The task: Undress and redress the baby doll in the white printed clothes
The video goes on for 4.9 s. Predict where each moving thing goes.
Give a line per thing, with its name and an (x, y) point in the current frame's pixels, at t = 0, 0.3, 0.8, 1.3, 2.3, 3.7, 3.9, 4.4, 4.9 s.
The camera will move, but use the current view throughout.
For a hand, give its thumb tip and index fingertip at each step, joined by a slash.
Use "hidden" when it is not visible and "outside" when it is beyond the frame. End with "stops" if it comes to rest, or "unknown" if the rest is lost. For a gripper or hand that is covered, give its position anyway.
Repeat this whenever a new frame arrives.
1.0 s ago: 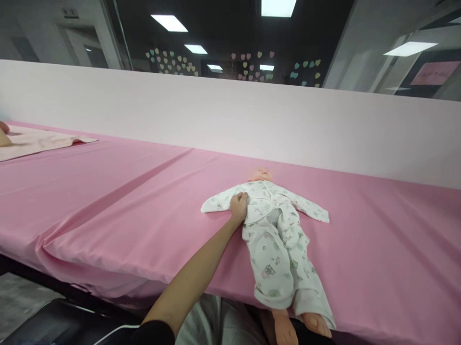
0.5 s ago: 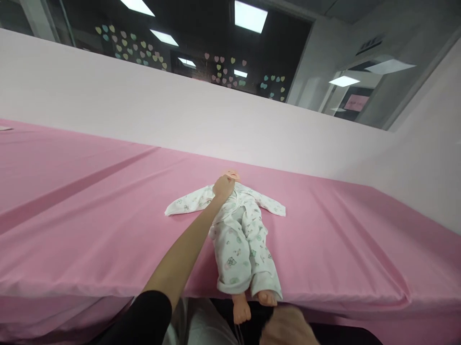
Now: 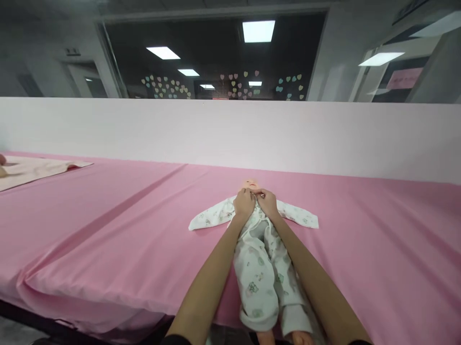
left hand: (250, 193)/(251, 193) (250, 194)/(253, 190) (248, 194)/(250, 187) (252, 194)/(253, 191) (254, 203)/(254, 204) (257, 214)/(256, 217) (258, 214)/(258, 216) (259, 210)/(260, 213) (257, 212)/(260, 212)
right hand: (257, 193)/(252, 192) (255, 194)/(253, 192) (255, 193)/(254, 195) (255, 196)/(251, 195) (261, 203)/(259, 204) (260, 216)/(264, 217) (261, 214)/(264, 215) (261, 213)/(259, 215) (259, 208)/(259, 211)

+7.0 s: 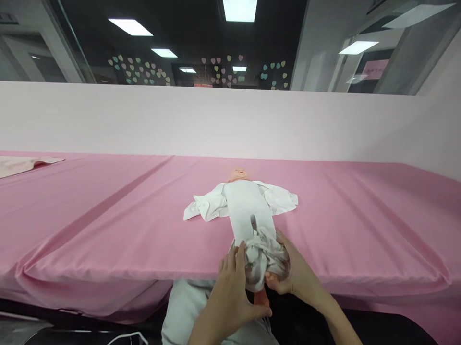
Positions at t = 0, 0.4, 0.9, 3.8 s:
baby doll: (249, 208) (245, 195) stops
white green-printed baby pants: (264, 257) (265, 275) (267, 278) (284, 277)
left hand: (266, 312)/(243, 244) (243, 297)/(253, 274) (261, 302)/(254, 287) (240, 271)/(233, 272)
right hand: (270, 279)/(275, 231) (274, 267)/(271, 257) (273, 277)/(273, 259) (318, 261)/(329, 281)

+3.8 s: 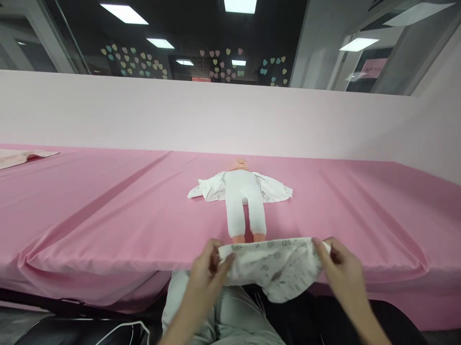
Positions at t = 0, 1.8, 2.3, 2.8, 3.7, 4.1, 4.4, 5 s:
white green-printed baby shirt: (218, 187) (218, 187) (218, 187) (218, 187) (213, 186) (207, 189) (207, 191) (205, 185)
white green-printed baby pants: (277, 265) hidden outside hidden hidden hidden hidden hidden
left hand: (237, 260)/(230, 262) outside unknown

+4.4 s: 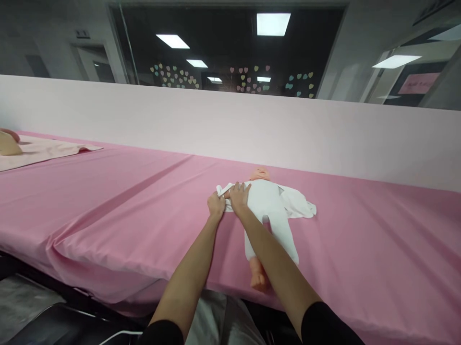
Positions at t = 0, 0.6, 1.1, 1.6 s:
white green-printed baby shirt: (226, 197) (225, 191) (232, 200) (235, 203)
left hand: (220, 198)/(223, 197) (224, 194)/(218, 185) (232, 192)/(232, 197) (262, 198)/(258, 198)
right hand: (235, 191)/(233, 186) (236, 184)/(238, 179) (235, 187)/(233, 183) (273, 182)/(269, 179)

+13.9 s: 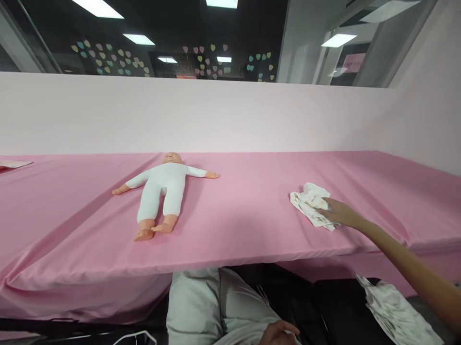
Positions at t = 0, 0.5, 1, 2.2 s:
white pastel-printed baby shirt: (315, 196) (240, 122) (233, 142) (225, 183)
right hand: (321, 208)/(324, 205) (266, 167)/(261, 140) (245, 133)/(245, 139) (222, 163)/(218, 144)

